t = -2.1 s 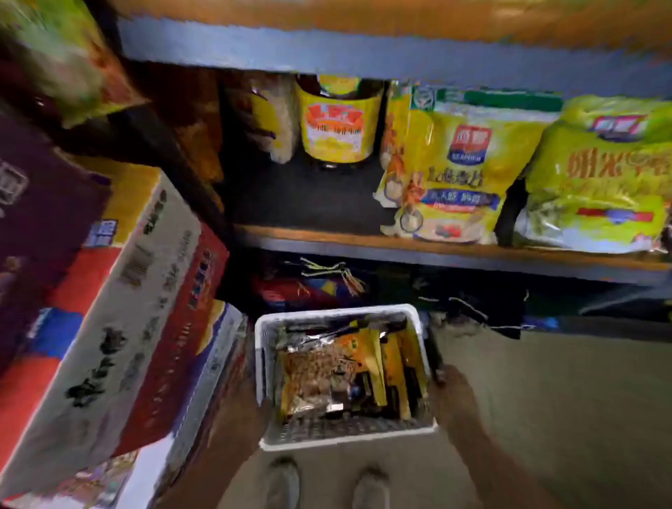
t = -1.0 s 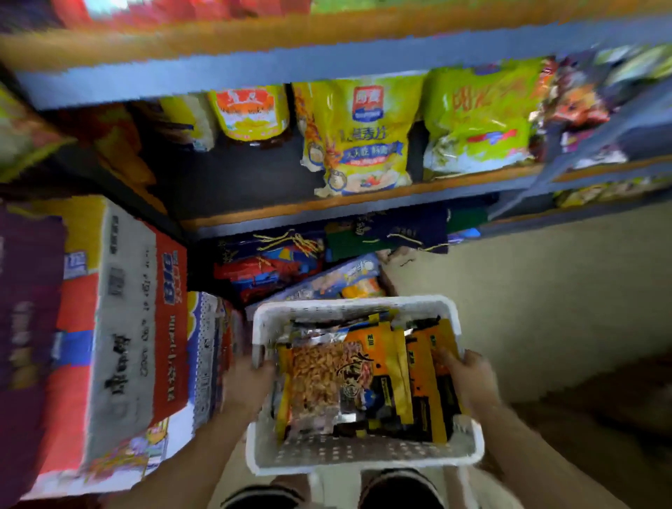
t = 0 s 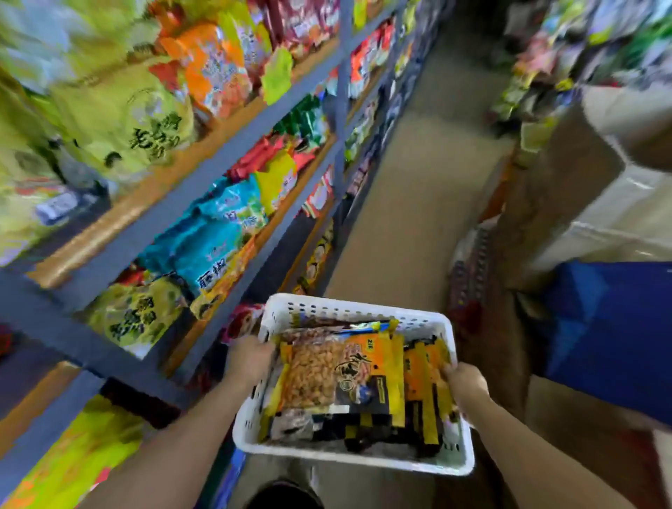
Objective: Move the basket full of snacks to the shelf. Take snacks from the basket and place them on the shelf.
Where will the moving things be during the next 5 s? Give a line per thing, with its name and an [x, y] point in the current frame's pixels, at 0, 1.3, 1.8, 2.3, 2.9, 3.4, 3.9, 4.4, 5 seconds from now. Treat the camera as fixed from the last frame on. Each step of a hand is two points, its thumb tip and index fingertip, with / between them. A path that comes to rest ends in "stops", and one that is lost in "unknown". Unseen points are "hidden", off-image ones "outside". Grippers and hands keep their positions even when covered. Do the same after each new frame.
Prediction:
white plastic basket: [355, 384] [458, 95] [505, 71] [549, 65] [643, 73] [670, 115] [629, 172] stops
orange peanut bag: [338, 376] [338, 376] [338, 376] [338, 376] [338, 376] [338, 376] [338, 376] [634, 163] [638, 158]
left hand: [269, 347]/[258, 358] [433, 74]/[430, 73] [485, 53]/[482, 52] [542, 49]/[539, 47] [637, 57]/[634, 53] [670, 97]/[665, 100] [628, 156]/[625, 155] [635, 156]/[635, 158] [630, 157]/[629, 157]
right hand: [442, 366]/[441, 381] [501, 98]/[498, 102] [541, 73]/[537, 78] [578, 70]/[572, 71] outside/[670, 83] outside [660, 180]/[649, 184] [645, 170]/[649, 176] [649, 158]/[646, 160]

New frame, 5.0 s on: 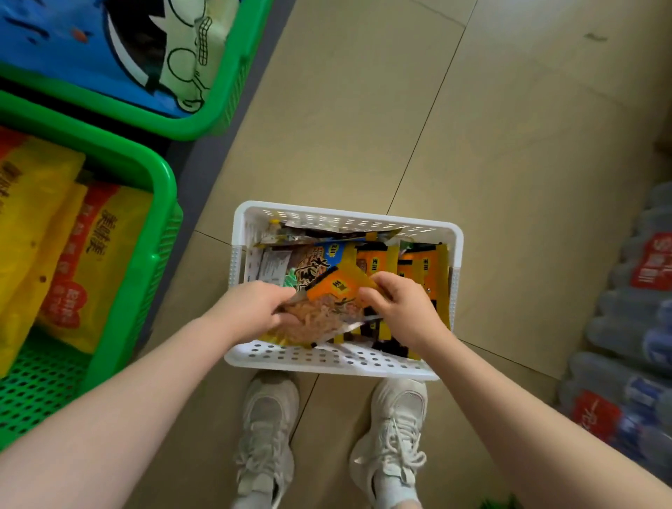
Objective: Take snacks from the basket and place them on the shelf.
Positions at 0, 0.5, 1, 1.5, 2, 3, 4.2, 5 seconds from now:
orange peanut bag: [323, 306] [259, 268] [208, 286] hidden hidden hidden hidden hidden
blue peanut bag: [307, 262] [311, 291] [346, 287] hidden hidden hidden hidden hidden
left hand: [299, 317]/[292, 313] [228, 308]/[210, 301] [109, 401]/[63, 393] unknown
right hand: [356, 284]/[357, 294] [327, 288]/[349, 280] [374, 307]/[374, 298] unknown

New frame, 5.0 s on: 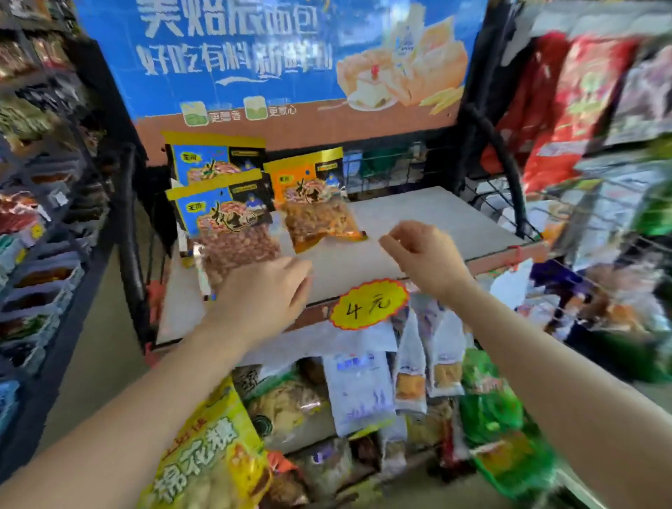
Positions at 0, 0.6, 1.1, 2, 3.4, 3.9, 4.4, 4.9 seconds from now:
blue peanut bag: outside outside outside outside outside [454, 327] [259, 205] [254, 243]
orange peanut bag: hidden hidden outside outside outside [572, 257] [368, 215] [339, 214]
left hand: [311, 276]/[304, 281] outside outside outside [634, 421]/[610, 425] [388, 219]/[338, 221] [202, 124]/[190, 146] [216, 223]/[206, 210]
right hand: [382, 235]/[393, 254] outside outside outside outside [578, 196]/[613, 219] [350, 150]/[355, 157] [317, 163]/[311, 179]

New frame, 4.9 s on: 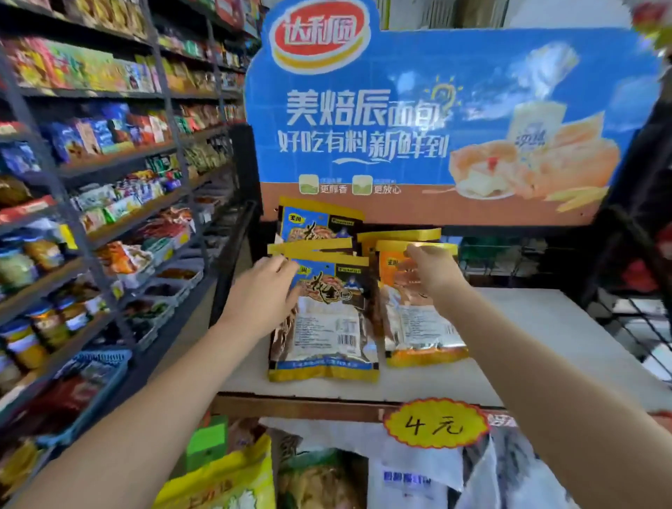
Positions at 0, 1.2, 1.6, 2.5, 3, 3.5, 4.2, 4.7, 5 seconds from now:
blue peanut bag: [323, 317] hidden hidden hidden hidden [307, 275] stops
orange peanut bag: [420, 302] hidden hidden hidden hidden [406, 271] stops
blue peanut bag: hidden hidden hidden outside outside outside [337, 328] [329, 330] [335, 339]
orange peanut bag: outside outside outside outside outside outside [475, 310] [427, 325] [417, 321]
left hand: [297, 284]/[293, 270] outside outside outside outside outside [304, 323]/[286, 313] [357, 375]/[361, 362] [504, 486]/[502, 473]

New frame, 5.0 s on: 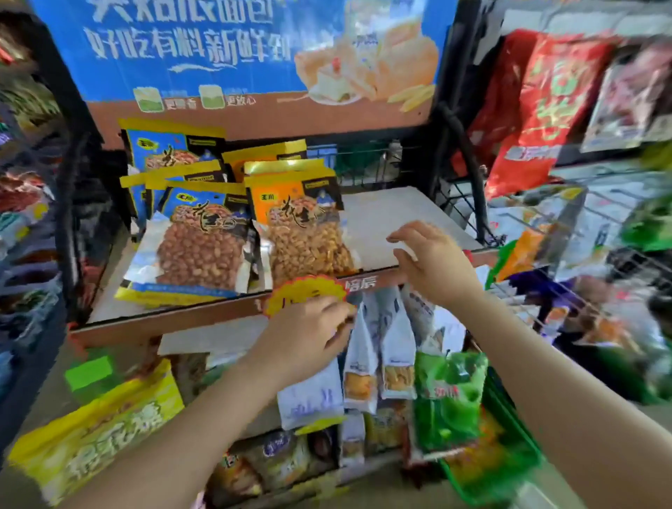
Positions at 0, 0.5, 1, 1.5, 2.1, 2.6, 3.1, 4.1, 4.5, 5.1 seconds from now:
blue peanut bag: outside outside outside outside outside outside [640, 448] [181, 213] [212, 236] [197, 243]
orange peanut bag: hidden outside outside outside outside outside outside [395, 207] [306, 206] [282, 197]
left hand: [351, 320]/[356, 316] [584, 434]/[583, 432] outside outside outside outside [616, 463]/[618, 442] [118, 175]/[85, 146] [154, 211]/[140, 200] [214, 293]/[212, 238]
right hand: [398, 249]/[392, 240] [653, 455]/[652, 464] outside outside outside outside outside [347, 153]/[350, 163] [268, 168]/[260, 170] [275, 265]/[276, 207]

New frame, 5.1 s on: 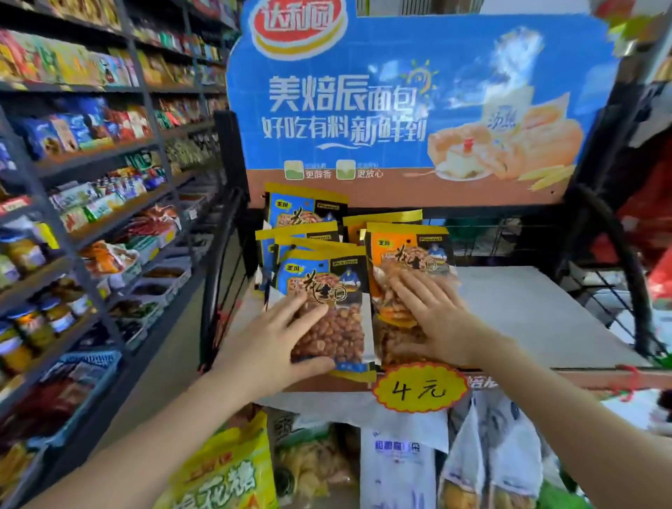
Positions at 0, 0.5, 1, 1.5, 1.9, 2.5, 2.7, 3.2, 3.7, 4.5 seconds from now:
blue peanut bag: [326, 310] [299, 294] [317, 321] hidden hidden hidden hidden hidden hidden hidden
orange peanut bag: [410, 273] [397, 258] [433, 290] hidden hidden hidden hidden hidden hidden hidden
left hand: [335, 366]/[329, 300] [316, 344]/[304, 287] [568, 507]/[549, 481] outside outside outside outside outside outside outside/[647, 370]
right hand: [392, 342]/[390, 276] [385, 316]/[383, 261] outside outside outside outside outside outside outside outside

